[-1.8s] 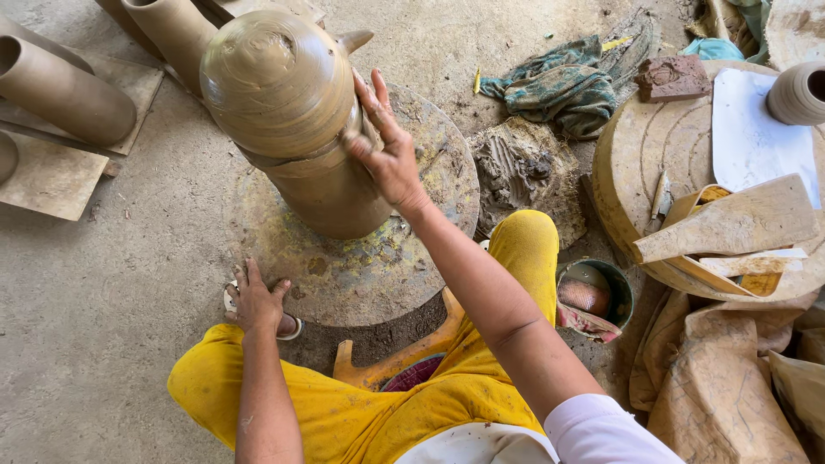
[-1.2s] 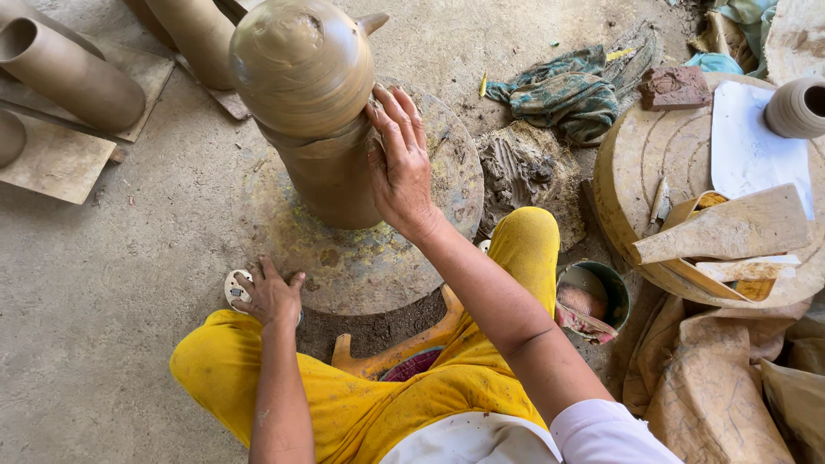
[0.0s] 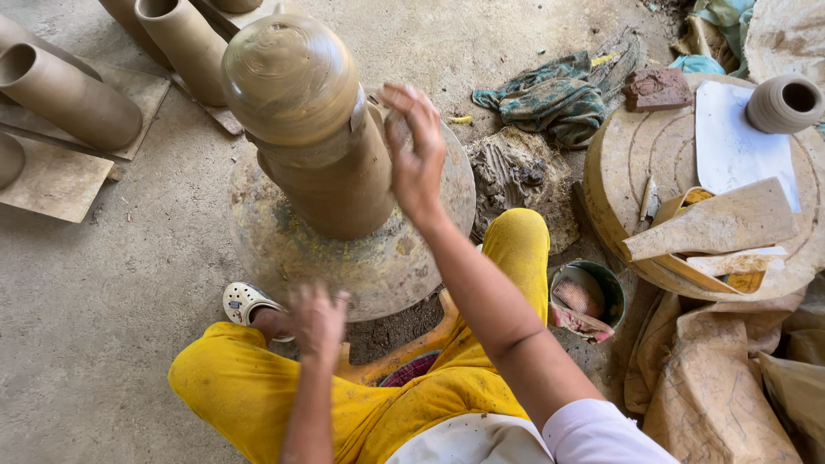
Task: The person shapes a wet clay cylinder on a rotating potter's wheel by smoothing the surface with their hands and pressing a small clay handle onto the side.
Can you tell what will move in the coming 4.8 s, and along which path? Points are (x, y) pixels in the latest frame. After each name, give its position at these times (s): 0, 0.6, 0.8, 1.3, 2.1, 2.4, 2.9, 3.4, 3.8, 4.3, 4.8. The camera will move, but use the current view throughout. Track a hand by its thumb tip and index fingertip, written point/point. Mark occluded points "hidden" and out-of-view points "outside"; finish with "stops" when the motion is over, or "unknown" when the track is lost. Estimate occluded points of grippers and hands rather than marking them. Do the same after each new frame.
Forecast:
left hand: (352, 299)/(324, 290) (354, 301)/(297, 283) (362, 300)/(305, 287) (359, 300)/(306, 285) (320, 299)/(275, 267) (306, 292)/(268, 260) (290, 283)/(257, 253) (283, 279)/(255, 247) (289, 283)/(256, 254) (299, 292)/(262, 269) (333, 298)/(293, 290)
right hand: (383, 113)/(373, 93) (382, 111)/(356, 84) (387, 132)/(373, 111) (364, 117)/(368, 68) (368, 91)/(362, 50) (368, 118)/(362, 71) (369, 123)/(365, 72) (373, 97)/(363, 48) (353, 144)/(365, 76) (370, 114)/(360, 79) (369, 138)/(361, 86)

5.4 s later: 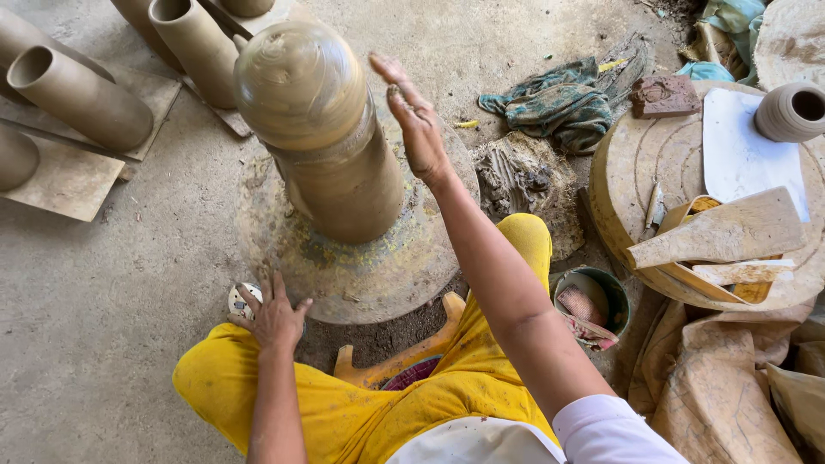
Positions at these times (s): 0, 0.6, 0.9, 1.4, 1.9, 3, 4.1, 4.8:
left hand: (313, 301)/(277, 273) (335, 304)/(289, 279) (344, 304)/(297, 282) (354, 305)/(305, 288) (364, 304)/(319, 283) (331, 302)/(281, 274) (340, 304)/(289, 283) (343, 303)/(292, 282)
right hand: (389, 95)/(373, 63) (339, 174)/(363, 101) (318, 186)/(356, 118) (338, 177)/(360, 110) (393, 80)/(393, 27) (381, 140)/(377, 72) (375, 105)/(367, 55) (336, 141)/(370, 68)

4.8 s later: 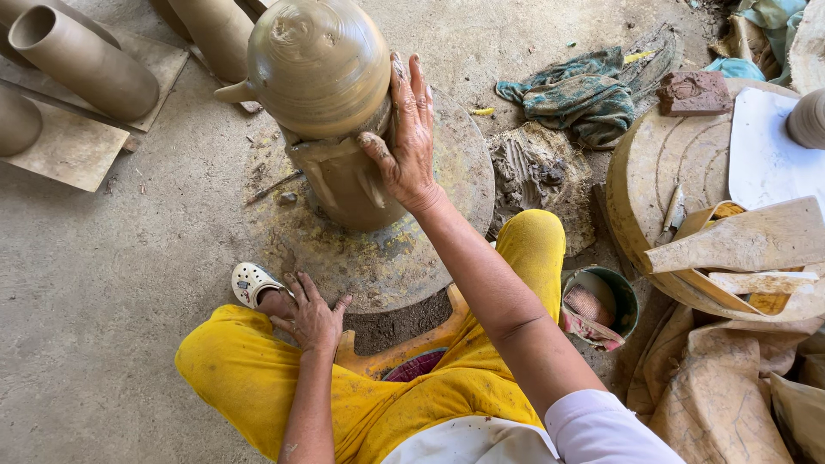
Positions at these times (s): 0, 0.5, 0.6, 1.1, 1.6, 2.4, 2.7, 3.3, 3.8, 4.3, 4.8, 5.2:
round potter's wheel: (371, 198) (371, 198) (371, 198) (376, 199) (374, 199) (375, 199) (376, 199) (374, 200) (372, 200) (369, 207) (371, 185) (410, 194)
tall domed wet clay figure: (339, 121) (339, 121) (339, 121) (342, 122) (341, 122) (344, 121) (344, 122) (337, 129) (340, 124) (336, 126) (331, 119) (413, 119)
left hand: (351, 297)/(300, 274) (343, 297)/(293, 271) (342, 298)/(293, 270) (334, 295)/(288, 265) (323, 294)/(281, 259) (312, 286)/(271, 246) (306, 279)/(269, 236) (299, 274)/(265, 232) (315, 283)/(273, 248) (342, 295)/(291, 275) (363, 309)/(321, 283) (532, 285)/(573, 301)
right hand: (356, 135)/(395, 61) (385, 117)/(392, 62) (393, 105)/(393, 55) (360, 150)/(400, 69) (380, 135)/(395, 67) (391, 118)/(393, 59) (396, 85)/(398, 35) (401, 87)/(399, 34) (370, 181)/(396, 107) (373, 227)/(368, 156) (583, 288)/(587, 281) (738, 149)/(759, 120)

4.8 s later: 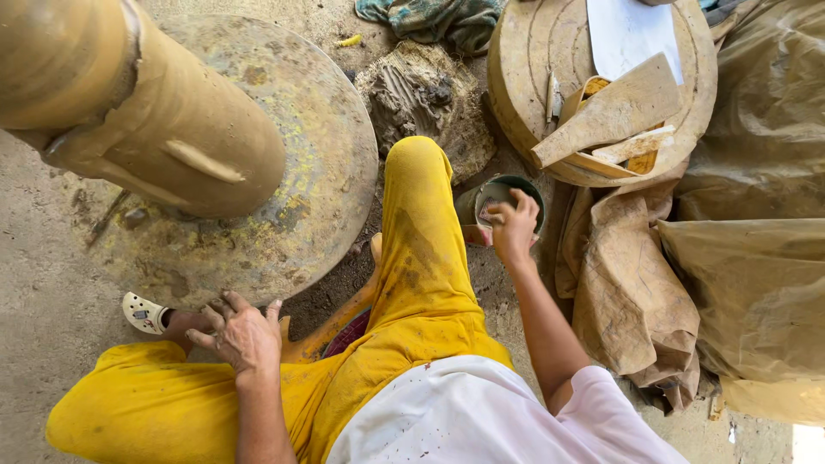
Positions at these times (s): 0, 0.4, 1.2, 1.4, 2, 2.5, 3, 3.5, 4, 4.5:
round potter's wheel: (232, 168) (265, 166) (253, 168) (247, 174) (236, 179) (219, 186) (211, 185) stops
tall domed wet clay figure: (135, 103) (184, 78) (163, 85) (150, 94) (145, 95) (125, 103) stops
left hand: (279, 299)/(223, 288) (424, 224)/(474, 226) (299, 286)/(250, 261) (301, 296)/(252, 270) (307, 292)/(255, 270) (317, 287)/(265, 270) (317, 286)/(269, 269) (318, 286)/(269, 268) (319, 286)/(269, 269) (312, 288)/(265, 269)
right hand: (490, 209)/(491, 201) (554, 26)/outside (493, 202)/(492, 201) (489, 210)/(489, 210) (508, 204)/(500, 195) (312, 121)/(305, 73) (167, 129)/(180, 23) (157, 135)/(177, 21) (160, 97)/(167, 18) (167, 135)/(162, 42)

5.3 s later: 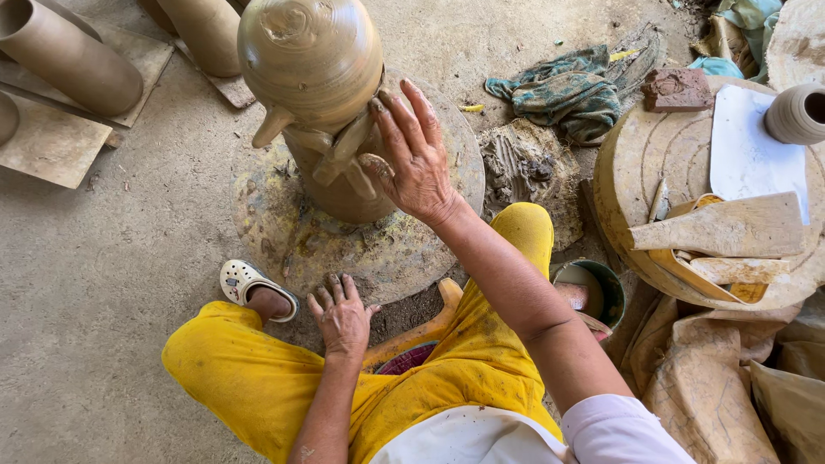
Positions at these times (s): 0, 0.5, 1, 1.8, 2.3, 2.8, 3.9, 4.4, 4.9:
round potter's wheel: (361, 192) (361, 195) (360, 196) (360, 196) (361, 197) (358, 197) (353, 199) (355, 196) (345, 205)
left hand: (378, 309)/(344, 275) (337, 313)/(316, 272) (354, 316)/(325, 283) (365, 312)/(328, 281) (344, 305)/(310, 276) (336, 298)/(299, 267) (350, 300)/(310, 270) (400, 314)/(373, 287) (426, 336)/(416, 304)
right hand: (362, 158)/(377, 104) (381, 162)/(362, 119) (375, 179)/(343, 130) (350, 187)/(320, 144) (387, 161)/(350, 128) (364, 196)/(342, 180) (415, 106)/(401, 85) (415, 87)/(383, 53) (379, 131)/(380, 83)

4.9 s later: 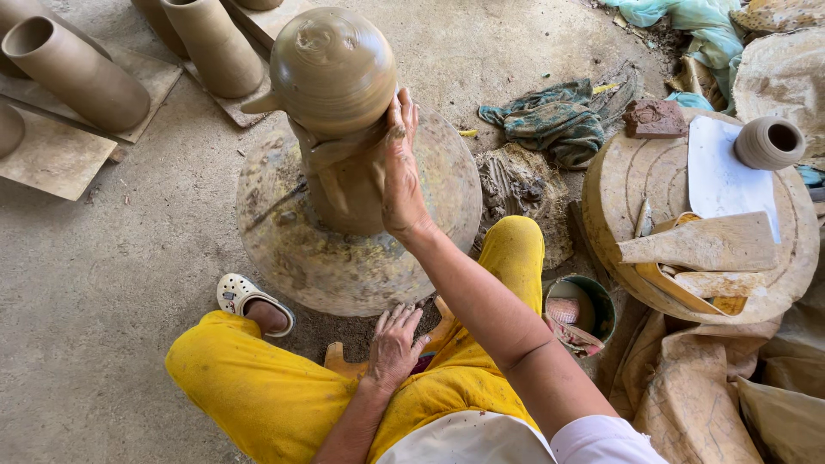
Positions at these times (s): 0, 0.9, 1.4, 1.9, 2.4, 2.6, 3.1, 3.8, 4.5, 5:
left hand: (427, 340)/(417, 309) (424, 338)/(421, 308) (326, 290)/(288, 274) (351, 306)/(307, 284) (357, 312)/(309, 286) (357, 313)/(309, 286) (356, 313)/(307, 285) (356, 316)/(308, 286) (362, 322)/(311, 288) (370, 324)/(320, 290)
right hand: (397, 135)/(396, 94) (405, 125)/(395, 81) (367, 221)/(363, 162) (383, 146)/(395, 86) (378, 153)/(393, 93) (373, 159)/(396, 98) (377, 145)/(394, 95) (373, 152)/(400, 109) (337, 192)/(380, 141) (320, 199)/(353, 146)

